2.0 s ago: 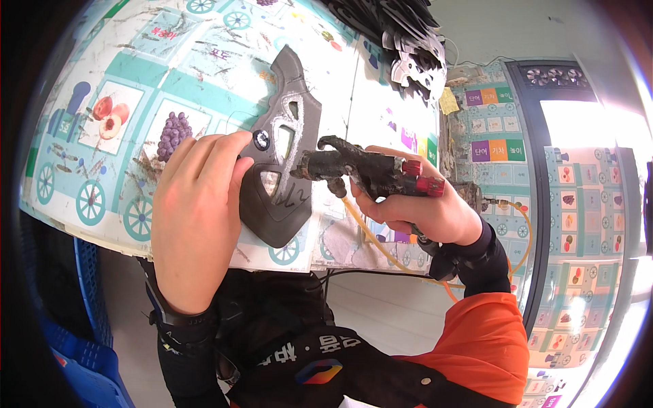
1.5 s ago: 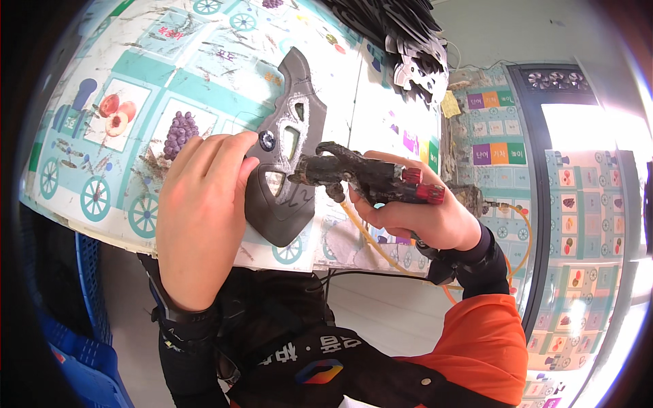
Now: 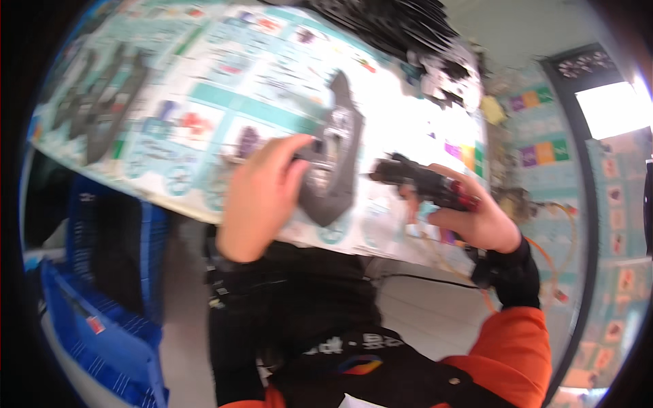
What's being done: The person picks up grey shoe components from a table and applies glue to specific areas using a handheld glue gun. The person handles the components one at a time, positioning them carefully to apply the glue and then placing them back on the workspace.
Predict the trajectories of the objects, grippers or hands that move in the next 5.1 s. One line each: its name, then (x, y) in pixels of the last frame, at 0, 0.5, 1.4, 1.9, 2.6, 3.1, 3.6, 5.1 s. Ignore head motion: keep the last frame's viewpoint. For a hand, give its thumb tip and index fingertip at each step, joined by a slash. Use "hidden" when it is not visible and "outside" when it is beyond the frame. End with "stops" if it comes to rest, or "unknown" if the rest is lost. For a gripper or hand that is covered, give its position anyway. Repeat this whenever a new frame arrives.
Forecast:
black glue spray gun with red knobs: (424, 184) (433, 161) (426, 162) (426, 162) (426, 162) (426, 162) (426, 162) (428, 157)
grey shoe panel with cutouts: (337, 155) (227, 48) (201, 9) (182, 12) (181, 24) stops
grey shoe panel with cutouts: hidden outside outside outside outside (413, 99) hidden (287, 204)
left hand: (305, 162)/(306, 138) (173, 74)/(166, 46) outside outside outside (310, 67)/(301, 76) (81, 178)/(95, 169) (301, 156)/(285, 141)
right hand: (437, 218)/(416, 172) (444, 196)/(455, 164) (435, 233)/(431, 229) (423, 238)/(424, 232) (438, 234)/(430, 234) (442, 230)/(435, 229) (431, 227)/(432, 230) (440, 187)/(438, 148)

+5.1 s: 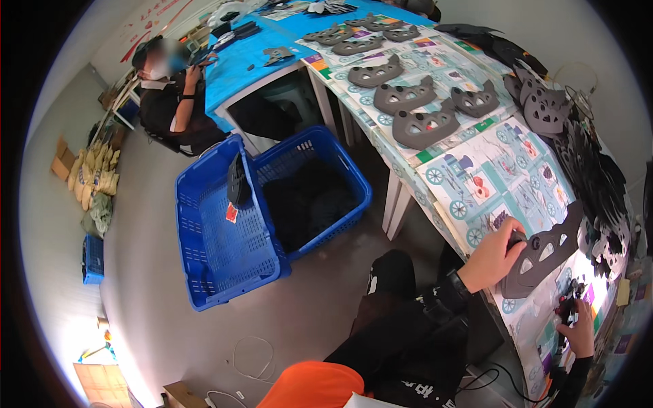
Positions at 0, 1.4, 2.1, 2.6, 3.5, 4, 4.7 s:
grey shoe panel with cutouts: (543, 253) (483, 220) (545, 264) (551, 249) (544, 256) (546, 249) (542, 253)
left hand: (524, 247)/(522, 233) (402, 208)/(393, 200) (529, 243)/(526, 230) (518, 242)/(516, 231) (519, 255)/(519, 246) (531, 272)/(535, 257) (521, 256)/(526, 244)
right hand: (562, 333)/(578, 302) (586, 384)/(605, 353) (565, 317)/(579, 290) (567, 316)/(577, 298) (550, 314)/(546, 303) (570, 335)/(564, 313) (550, 322)/(549, 301)

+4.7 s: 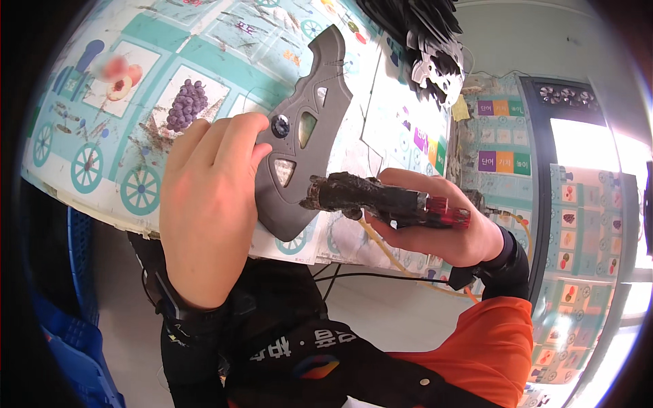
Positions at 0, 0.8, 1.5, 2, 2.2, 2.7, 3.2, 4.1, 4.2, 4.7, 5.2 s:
black glue spray gun with red knobs: (386, 200) (384, 183) (400, 153) (407, 129) (408, 120) (407, 110) (401, 114) (397, 128) (396, 132) (389, 161) (392, 169)
grey shoe panel with cutouts: (304, 145) (304, 141) (314, 135) (313, 136) (312, 136) (310, 134) (308, 135) (307, 138) (305, 138) (304, 141) (303, 144)
right hand: (390, 238)/(367, 201) (391, 220)/(370, 180) (400, 190)/(379, 172) (404, 167)/(388, 153) (399, 168)/(399, 163) (396, 173)/(399, 157) (391, 178)/(394, 158) (393, 170)/(375, 154) (391, 174)/(373, 157) (393, 201)/(371, 179) (383, 208)/(368, 176)

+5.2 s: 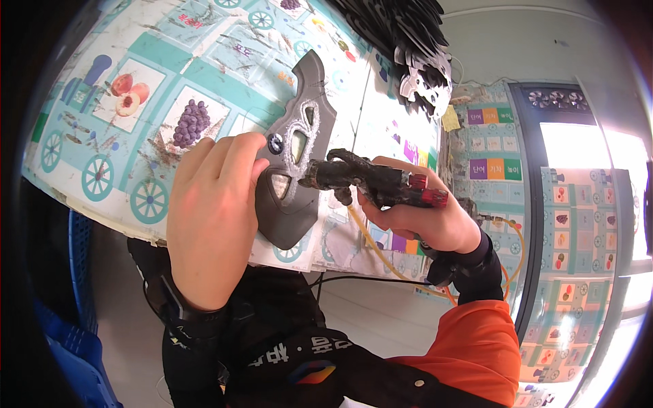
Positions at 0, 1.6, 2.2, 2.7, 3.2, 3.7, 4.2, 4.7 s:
black glue spray gun with red knobs: (380, 181) (409, 164) (391, 170) stops
grey shoe panel with cutouts: (296, 159) (312, 166) hidden hidden hidden hidden hidden hidden
left hand: (258, 165)/(256, 145) (236, 166)/(227, 128) unknown
right hand: (372, 217)/(358, 187) (409, 183)/(407, 157) (390, 221)/(396, 208) (385, 220)/(389, 207) (387, 230)/(389, 219) (397, 237)/(389, 230) stops

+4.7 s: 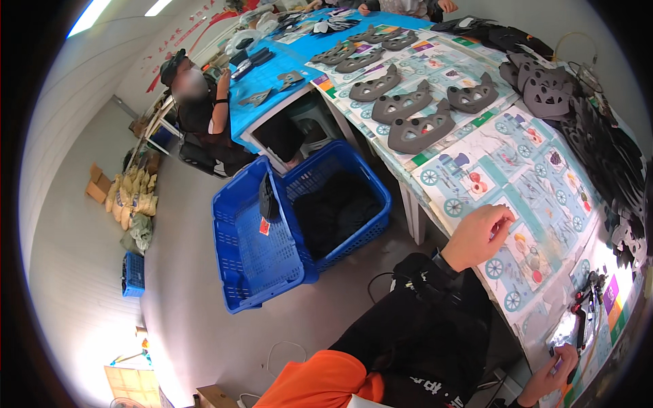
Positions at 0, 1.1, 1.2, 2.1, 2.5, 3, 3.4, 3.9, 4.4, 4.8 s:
grey shoe panel with cutouts: (547, 90) (547, 90) (547, 90) (547, 90) (547, 90) (522, 82) (542, 209) (533, 246) (533, 246) (524, 242)
left hand: (506, 226)/(509, 220) (475, 295)/(493, 253) (479, 300)/(503, 269) (475, 277)/(481, 276) (513, 87)/(508, 90) (494, 92)/(495, 81) (520, 237)/(524, 213) (495, 279)/(505, 267) (459, 225)/(468, 206) (500, 242)/(496, 220)
right hand: (563, 351)/(562, 346) (488, 377)/(526, 305) (455, 383)/(491, 324) (529, 337)/(531, 329) (540, 348)/(545, 340) (531, 348)/(538, 338) (547, 349)/(546, 342) (554, 346)/(572, 331) (606, 349)/(610, 309) (577, 331)/(584, 317)

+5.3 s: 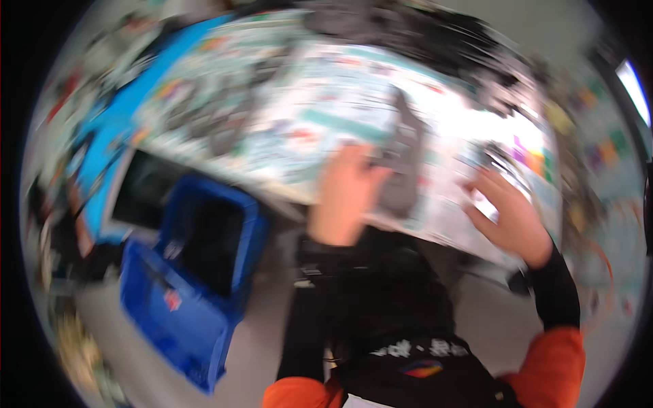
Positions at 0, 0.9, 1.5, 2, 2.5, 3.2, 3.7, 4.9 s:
black glue spray gun with red knobs: (495, 165) (505, 171) (502, 168) (516, 153) (470, 171) (473, 170) (458, 178) (465, 157)
grey shoe panel with cutouts: (404, 158) (413, 160) (419, 155) (411, 152) (413, 154) stops
left hand: (386, 173)/(372, 150) (391, 181)/(374, 151) (397, 167)/(391, 156) (387, 164)/(387, 145) (391, 165)/(389, 144) (389, 165)/(386, 144) (392, 166)/(389, 148) (391, 166)/(391, 148)
right hand: (472, 209)/(469, 188) (516, 202)/(520, 168) (513, 197)/(515, 163) (526, 201)/(520, 185) (478, 199)/(462, 191) (485, 199)/(466, 189) (471, 205)/(457, 198) (471, 182)/(459, 176)

